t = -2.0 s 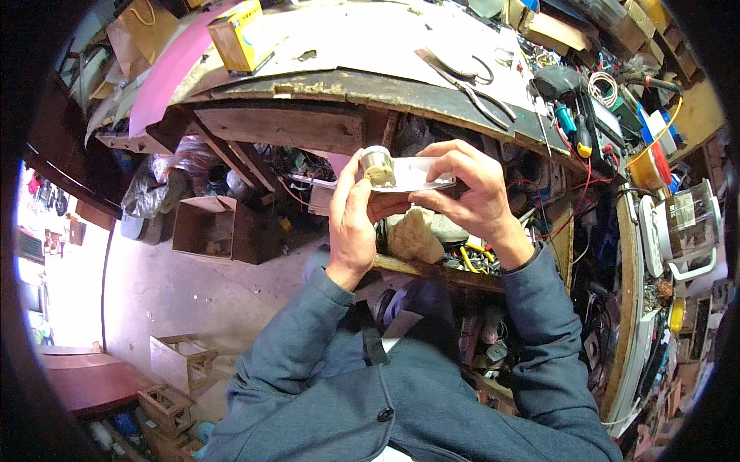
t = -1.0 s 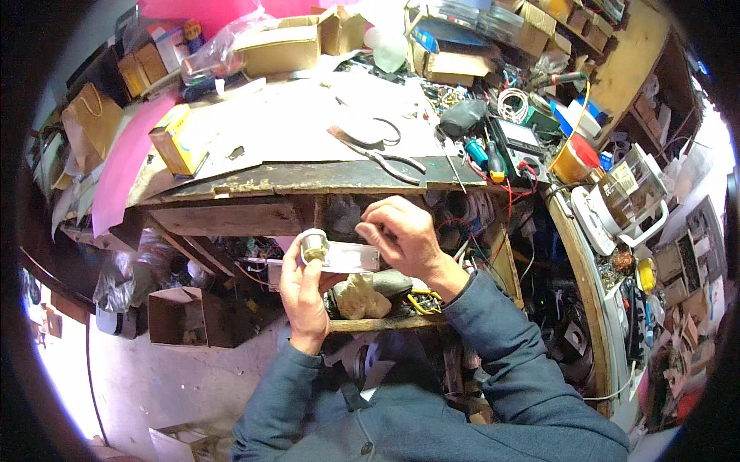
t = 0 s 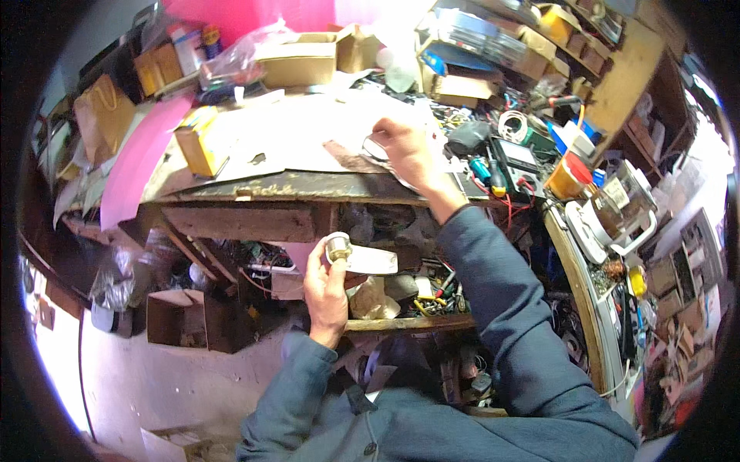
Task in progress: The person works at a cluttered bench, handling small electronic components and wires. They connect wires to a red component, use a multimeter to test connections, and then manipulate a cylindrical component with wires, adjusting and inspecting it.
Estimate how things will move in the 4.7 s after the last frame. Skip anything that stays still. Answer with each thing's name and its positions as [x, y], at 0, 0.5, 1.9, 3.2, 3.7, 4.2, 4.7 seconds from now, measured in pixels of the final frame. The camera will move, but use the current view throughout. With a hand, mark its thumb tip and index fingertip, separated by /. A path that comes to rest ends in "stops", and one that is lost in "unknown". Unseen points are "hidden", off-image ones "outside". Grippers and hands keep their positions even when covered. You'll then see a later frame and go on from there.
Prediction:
black pouch-like case: [468, 136] [468, 136] [485, 130] stops
right hand: [375, 137]/[373, 134] [380, 155]/[375, 150] [490, 130]/[487, 124] [419, 133]/[427, 135] [415, 128]/[416, 125] [412, 121]/[413, 122] [407, 185]/[402, 185]

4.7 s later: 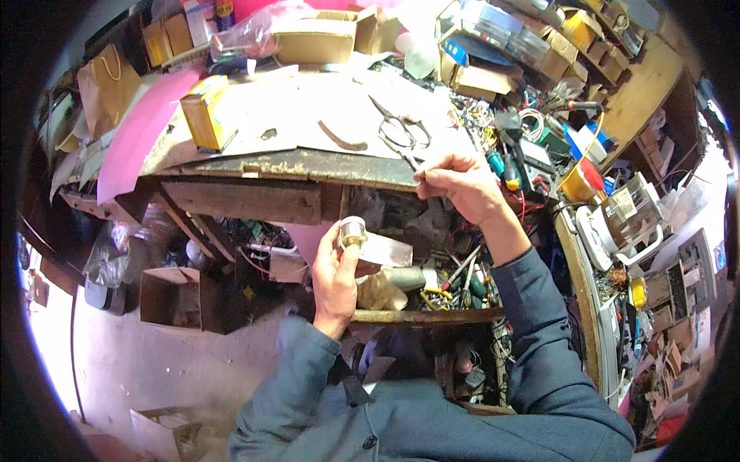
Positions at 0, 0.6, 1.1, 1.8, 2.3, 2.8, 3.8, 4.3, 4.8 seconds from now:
white plastic housing with cylindrical metal motor: [369, 243] [371, 247] [371, 249] [371, 249] [377, 259] stops
short thin wire piece: [417, 176] [390, 237] [380, 240] [376, 242] [374, 252] [374, 253] [374, 252] [377, 244] [372, 252]
left hand: [353, 245]/[346, 222] [353, 246]/[350, 224] [349, 246]/[352, 224] [350, 245]/[355, 224] [353, 245]/[359, 232] stops
right hand: [432, 174]/[427, 173] [397, 239]/[395, 236] [388, 243]/[387, 239] [386, 246]/[382, 235] [383, 256]/[381, 248] [380, 256]/[381, 245] [382, 256]/[382, 248] [387, 248]/[385, 240] [385, 256]/[381, 248]

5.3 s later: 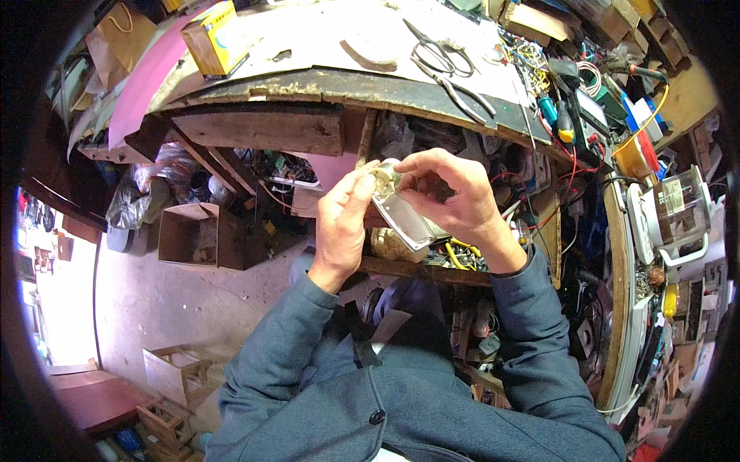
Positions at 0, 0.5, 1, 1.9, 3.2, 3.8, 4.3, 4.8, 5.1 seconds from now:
white plastic housing with cylindrical metal motor: [393, 200] [394, 199] [394, 201] [393, 198] [391, 197] [390, 196] [390, 197] [389, 192] [386, 185]
left hand: [367, 179]/[379, 164] [376, 180]/[381, 163] [377, 180]/[380, 163] [371, 175]/[379, 163] [366, 176]/[379, 164] [361, 171]/[382, 165] [359, 169]/[385, 168] [371, 177]/[378, 158] [393, 197]/[371, 151]
right hand: [407, 197]/[401, 169] [408, 201]/[402, 174] [408, 200]/[404, 172] [413, 195]/[412, 183] [401, 193]/[402, 184] [403, 187]/[401, 181] [398, 185]/[399, 177] [399, 188]/[405, 178] [403, 190]/[409, 180]

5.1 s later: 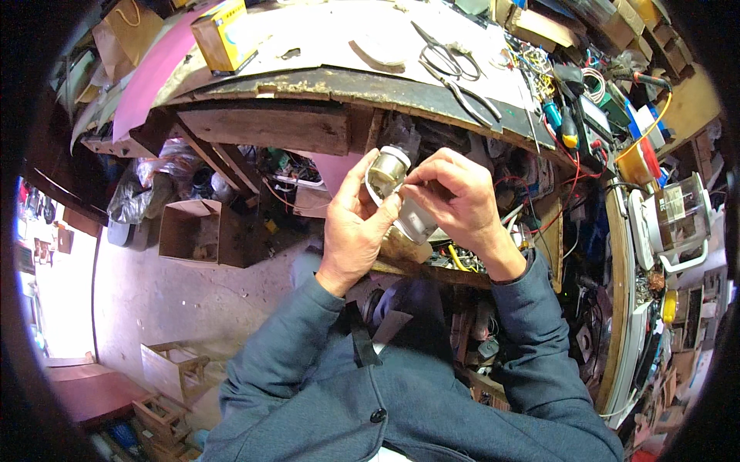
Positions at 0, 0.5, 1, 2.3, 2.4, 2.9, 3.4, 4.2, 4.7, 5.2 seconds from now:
left hand: [399, 197]/[377, 150] [400, 203]/[373, 154] [392, 202]/[363, 152] [406, 204]/[370, 146] [407, 204]/[372, 148] [410, 209]/[376, 152] [406, 207]/[378, 150] [407, 205]/[382, 153] [407, 205]/[382, 151] [405, 198]/[384, 152]
right hand: [409, 191]/[415, 180] [412, 193]/[415, 184] [409, 196]/[413, 185] [419, 180]/[419, 174] stops

